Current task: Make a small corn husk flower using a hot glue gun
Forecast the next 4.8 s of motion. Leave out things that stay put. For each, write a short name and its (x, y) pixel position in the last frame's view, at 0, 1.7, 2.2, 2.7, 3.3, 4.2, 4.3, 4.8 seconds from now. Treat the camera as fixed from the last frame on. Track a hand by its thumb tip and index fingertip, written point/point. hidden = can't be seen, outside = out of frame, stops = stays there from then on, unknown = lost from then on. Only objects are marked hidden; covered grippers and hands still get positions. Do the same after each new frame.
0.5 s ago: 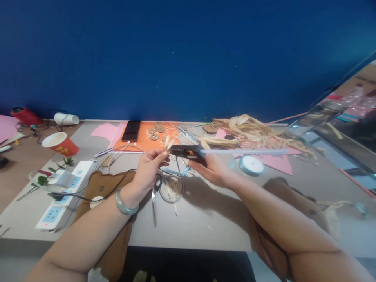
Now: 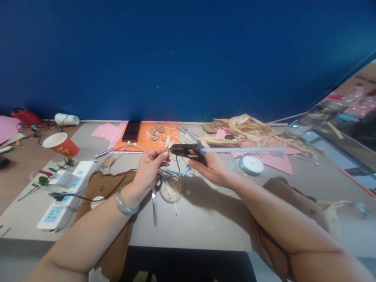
black hot glue gun: (189, 150) hidden (189, 151) (192, 146) (201, 147) stops
small corn husk flower: (167, 145) (168, 145) (168, 146) (167, 145) (180, 156) (183, 160) stops
left hand: (169, 152)/(169, 152) (169, 152)/(168, 152) (169, 152)/(168, 152) (170, 152)/(168, 152) (182, 164)/(179, 163) (183, 167)/(179, 166) stops

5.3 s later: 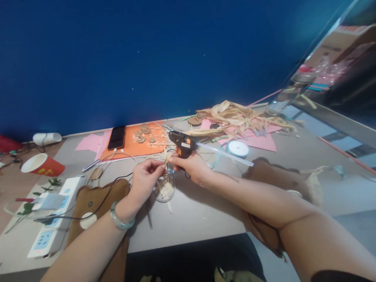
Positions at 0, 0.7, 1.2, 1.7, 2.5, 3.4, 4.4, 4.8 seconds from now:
small corn husk flower: (167, 158) (167, 158) (167, 158) (167, 158) (166, 156) (149, 148) (153, 147) (154, 149)
left hand: (167, 165)/(164, 165) (166, 165)/(165, 165) (166, 166)/(164, 165) (166, 165)/(164, 165) (166, 164)/(162, 163) (152, 155)/(148, 154) (154, 156)/(152, 156) (155, 157)/(152, 156)
right hand: (168, 159)/(175, 156) (167, 159)/(175, 157) (167, 159)/(174, 158) (168, 159)/(175, 159) (169, 157)/(172, 159) (190, 149)/(187, 143) (167, 187)/(169, 184) (169, 178)/(167, 181)

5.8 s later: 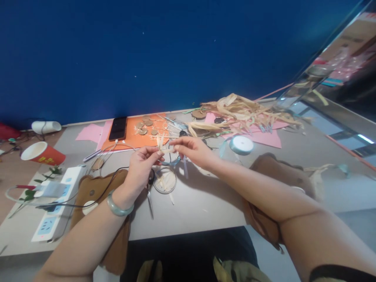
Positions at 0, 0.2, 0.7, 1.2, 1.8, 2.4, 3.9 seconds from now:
small corn husk petal: (169, 150) (189, 132) (173, 139) (171, 148) (172, 155) (173, 152) (169, 153)
right hand: (174, 146)/(169, 144) (191, 126)/(183, 135) (171, 154)/(173, 137) (171, 147)/(174, 152) (172, 149)/(178, 152) (179, 150)/(174, 153) (170, 157)/(171, 156)

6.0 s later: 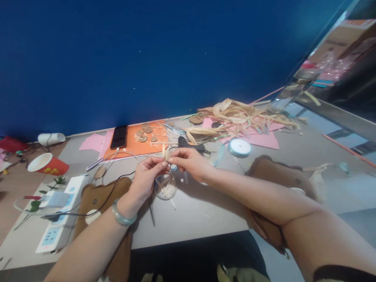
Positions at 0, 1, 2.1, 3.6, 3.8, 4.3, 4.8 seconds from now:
right hand: (168, 160)/(171, 161) (171, 157)/(176, 161) (170, 159)/(175, 163) (169, 159)/(175, 162) (169, 159)/(175, 163) (168, 162)/(171, 163) (164, 170)/(166, 168)

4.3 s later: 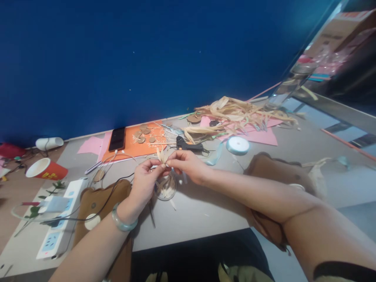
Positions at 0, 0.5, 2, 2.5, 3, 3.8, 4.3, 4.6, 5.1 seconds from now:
right hand: (166, 163)/(169, 164) (162, 171)/(164, 169) (165, 162)/(169, 160) (166, 160)/(171, 162) stops

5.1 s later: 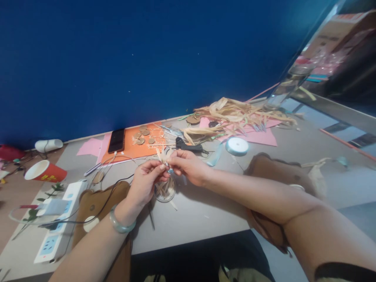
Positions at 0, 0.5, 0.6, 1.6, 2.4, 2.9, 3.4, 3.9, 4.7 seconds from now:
black hot glue gun: (182, 144) (182, 144) (182, 144) (182, 144) (182, 148) (181, 147) (189, 118) (167, 150) (168, 151)
small corn husk flower: (163, 157) (163, 157) (163, 157) (158, 153) (154, 150) (150, 148) stops
left hand: (167, 165)/(164, 166) (166, 166)/(164, 167) (165, 166)/(164, 167) (161, 161)/(158, 163) (157, 159)/(155, 160) (154, 156)/(152, 157) (149, 153)/(149, 156) (150, 154)/(150, 157) (151, 155)/(152, 158)
right hand: (166, 160)/(172, 164) (166, 160)/(172, 164) (166, 160)/(171, 163) (183, 148)/(186, 151) (191, 150)/(189, 144) (195, 147)/(189, 143) (185, 133)/(187, 129) (176, 163)/(173, 161) (178, 163)/(175, 164)

